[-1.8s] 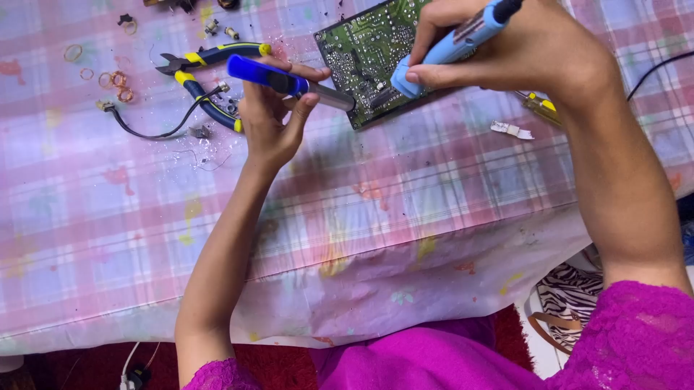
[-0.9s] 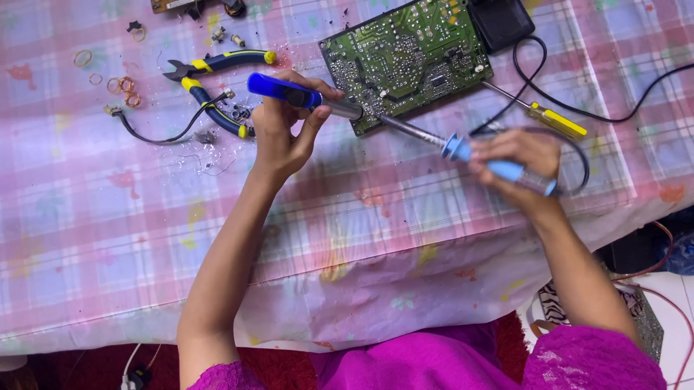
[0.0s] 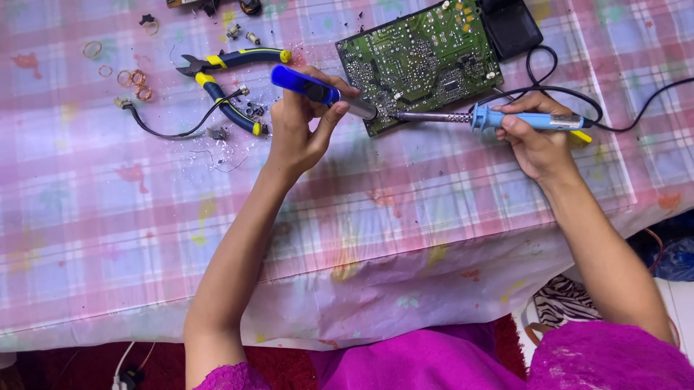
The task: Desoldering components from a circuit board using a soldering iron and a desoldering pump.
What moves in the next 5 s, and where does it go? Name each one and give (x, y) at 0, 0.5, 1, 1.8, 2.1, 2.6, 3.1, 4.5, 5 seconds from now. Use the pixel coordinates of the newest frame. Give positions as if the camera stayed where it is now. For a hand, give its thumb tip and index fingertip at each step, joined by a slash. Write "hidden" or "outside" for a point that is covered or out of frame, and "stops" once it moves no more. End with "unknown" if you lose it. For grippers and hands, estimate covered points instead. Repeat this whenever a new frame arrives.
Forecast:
light blue soldering iron: (493, 118) (493, 118) (493, 117) (490, 121) (489, 129) stops
blue desoldering pump: (323, 93) (321, 90) (323, 91) (321, 88) (321, 88) (321, 87) (332, 98) (348, 117) (343, 105)
left hand: (347, 101)/(332, 85) (343, 99)/(326, 79) (344, 99)/(327, 81) (342, 95)/(324, 79) (341, 94)/(322, 78) (339, 93)/(320, 77) (353, 104)/(339, 87) (374, 125)/(368, 109) (369, 118)/(355, 103)
right hand: (504, 119)/(508, 113) (507, 117)/(509, 112) (504, 116)/(507, 111) (502, 118)/(506, 115) (500, 126)/(503, 125) (498, 128)/(501, 126) (502, 132)/(504, 128) (503, 130)/(505, 129) (505, 128)/(509, 126)

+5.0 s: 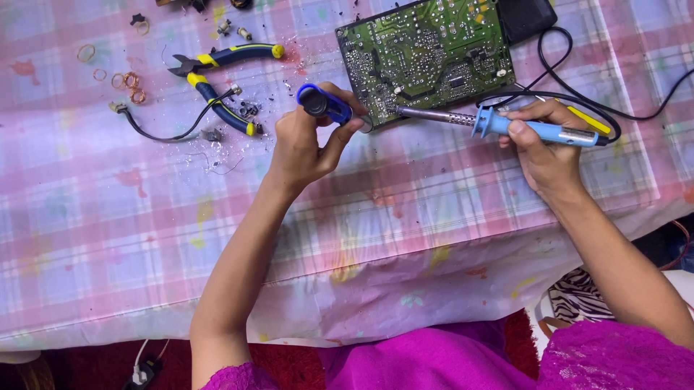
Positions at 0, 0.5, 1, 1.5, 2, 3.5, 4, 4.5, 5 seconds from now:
light blue soldering iron: (499, 125) (497, 124) (495, 130) (494, 129) (497, 127) (486, 76) (502, 120) (503, 126) (501, 133)
blue desoldering pump: (332, 107) (330, 106) (332, 106) (334, 108) (330, 106) (326, 102) (324, 101) stops
left hand: (360, 120)/(344, 105) (359, 119)/(343, 101) (360, 120)/(344, 103) (362, 122)/(346, 102) (360, 121)/(346, 103) (356, 122)/(341, 96) (354, 119)/(335, 97) (351, 117)/(333, 92) (351, 113)/(331, 89)
right hand: (512, 122)/(517, 120) (510, 124)/(515, 121) (505, 127)/(507, 125) (505, 128)/(509, 124) (511, 124)/(516, 123) (464, 75)/(469, 70) (514, 109)/(521, 117) (515, 115)/(523, 122) (501, 129)/(510, 126)

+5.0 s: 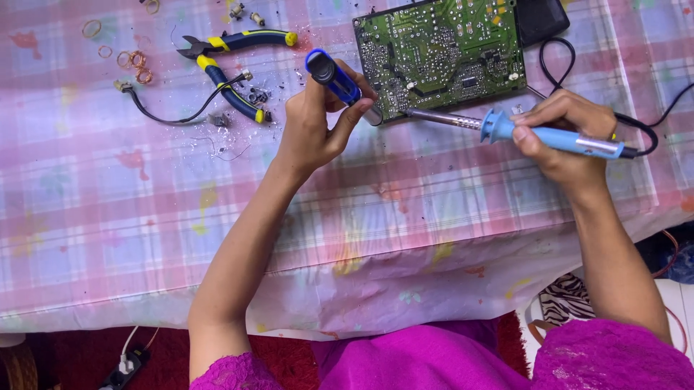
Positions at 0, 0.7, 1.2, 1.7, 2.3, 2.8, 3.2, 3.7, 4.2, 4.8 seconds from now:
light blue soldering iron: (514, 131) (502, 141) (500, 140) (497, 143) (478, 183) (471, 185) (468, 190) (492, 167) (537, 94) (525, 44)
blue desoldering pump: (342, 83) (339, 82) (338, 81) (340, 82) (337, 82) (341, 86) (339, 82) (325, 78) (264, 85) (302, 113)
left hand: (370, 102)/(352, 76) (367, 99)/(351, 74) (367, 98)/(348, 74) (369, 99)/(351, 74) (367, 99)/(351, 77) (369, 103)/(351, 77) (368, 102)/(350, 79) (357, 88)/(334, 67) (285, 72)/(270, 64) (357, 146)/(305, 118)
right hand: (515, 126)/(523, 124) (489, 153)/(497, 142) (486, 157)/(489, 147) (486, 159)/(490, 151) (474, 192)/(477, 184) (466, 200)/(467, 190) (465, 207)/(464, 194) (486, 180)/(494, 174) (558, 81)/(550, 80) (544, 17)/(535, 31)

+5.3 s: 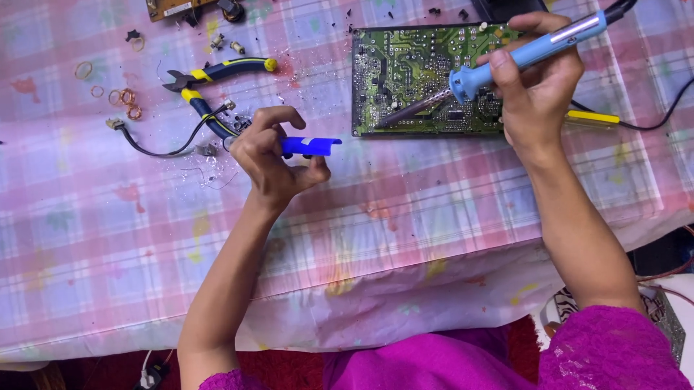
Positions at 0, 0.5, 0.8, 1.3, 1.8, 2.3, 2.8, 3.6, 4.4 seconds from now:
light blue soldering iron: (490, 71) (486, 72) (489, 70) (489, 68) (489, 67) (491, 62) (485, 56) stops
blue desoldering pump: (291, 145) (278, 149) (290, 129) (286, 117) (302, 123) (307, 124) (309, 126) (308, 131) (306, 124)
left hand: (320, 146)/(277, 146) (306, 131)/(287, 123) (310, 121)/(296, 101) (312, 124)/(281, 104) (329, 130)/(301, 109) (333, 134)/(309, 114) (335, 134)/(310, 113) (336, 137)/(312, 120) (333, 132)/(305, 109)
right hand: (494, 46)/(516, 26) (497, 47)/(494, 54) (502, 43)/(502, 51) (500, 38)/(502, 49) (503, 37)/(503, 46) (500, 33)/(501, 45) (491, 36)/(491, 36) stops

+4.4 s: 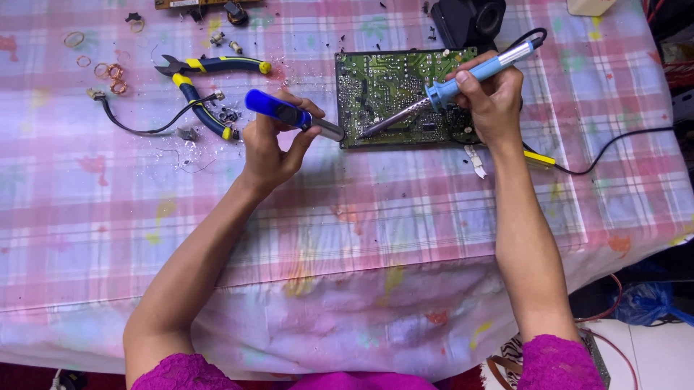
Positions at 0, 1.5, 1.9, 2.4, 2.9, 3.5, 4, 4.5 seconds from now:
light blue soldering iron: (454, 87) (462, 93) (461, 95) (411, 74) (395, 77) (398, 72) (414, 66) (434, 67)
right hand: (459, 72)/(462, 73) (470, 75)/(472, 80) (470, 77)/(472, 83) (391, 77)/(400, 69) (381, 73)/(387, 68) (383, 69)/(389, 68) (395, 62)/(408, 58) (429, 61)/(433, 57)

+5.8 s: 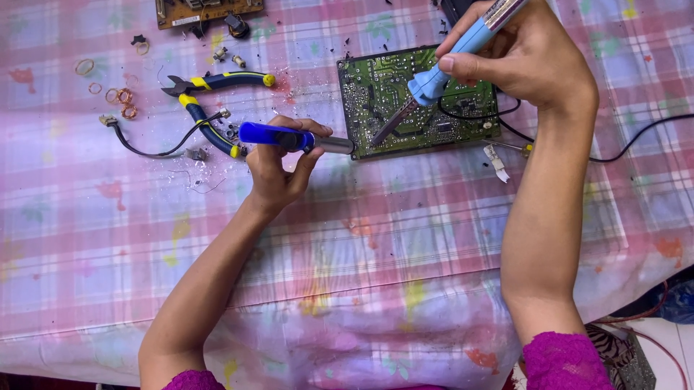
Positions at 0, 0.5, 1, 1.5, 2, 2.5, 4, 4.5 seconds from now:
light blue soldering iron: (445, 69) (417, 95) (416, 102) (416, 100) (420, 98) (458, 101) (482, 95) (476, 97)
blue desoldering pump: (296, 140) (298, 139) (270, 135) (309, 147) (312, 149) stops
left hand: (320, 146)/(299, 129) (321, 147)/(300, 130) (299, 138)/(269, 120) (332, 157)/(312, 136) (335, 156)/(313, 138) (336, 157)/(316, 138) (343, 161)/(329, 142) (341, 158)/(329, 143)
right hand: (440, 61)/(441, 53) (393, 112)/(402, 99) (388, 120)/(400, 105) (391, 113)/(403, 102) (398, 108)/(408, 100) (438, 101)/(444, 96) (492, 75)/(494, 82) (485, 78)/(485, 85)

